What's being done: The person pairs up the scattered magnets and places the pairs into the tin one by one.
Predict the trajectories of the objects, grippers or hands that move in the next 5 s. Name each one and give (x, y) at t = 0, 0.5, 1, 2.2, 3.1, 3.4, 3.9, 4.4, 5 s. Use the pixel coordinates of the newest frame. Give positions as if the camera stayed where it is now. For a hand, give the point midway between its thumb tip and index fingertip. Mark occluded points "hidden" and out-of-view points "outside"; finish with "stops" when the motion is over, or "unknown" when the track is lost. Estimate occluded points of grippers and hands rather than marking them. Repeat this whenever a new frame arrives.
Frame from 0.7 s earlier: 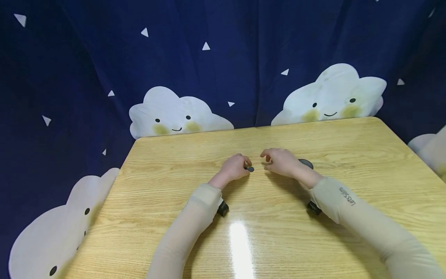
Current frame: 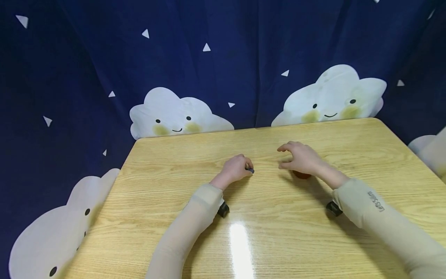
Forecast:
right hand: (281, 158) (293, 165) (299, 169) (303, 169) stops

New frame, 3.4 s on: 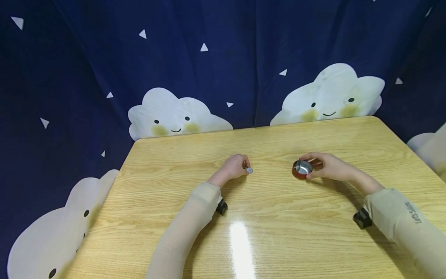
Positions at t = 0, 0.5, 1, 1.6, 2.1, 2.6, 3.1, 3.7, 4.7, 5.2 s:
small gray disc magnet: (248, 169) (248, 169) (249, 169) (251, 169) (251, 170) (252, 170) (258, 171) (269, 169) (295, 161) hidden
small gray disc magnet: (249, 170) (250, 172) (252, 171) (252, 170) (253, 172) (253, 172) (259, 172) (270, 169) (297, 162) hidden
left hand: (251, 171) (251, 171) (252, 170) (253, 169) (254, 172) (255, 172) (260, 172) (272, 169) (297, 161) (305, 163)

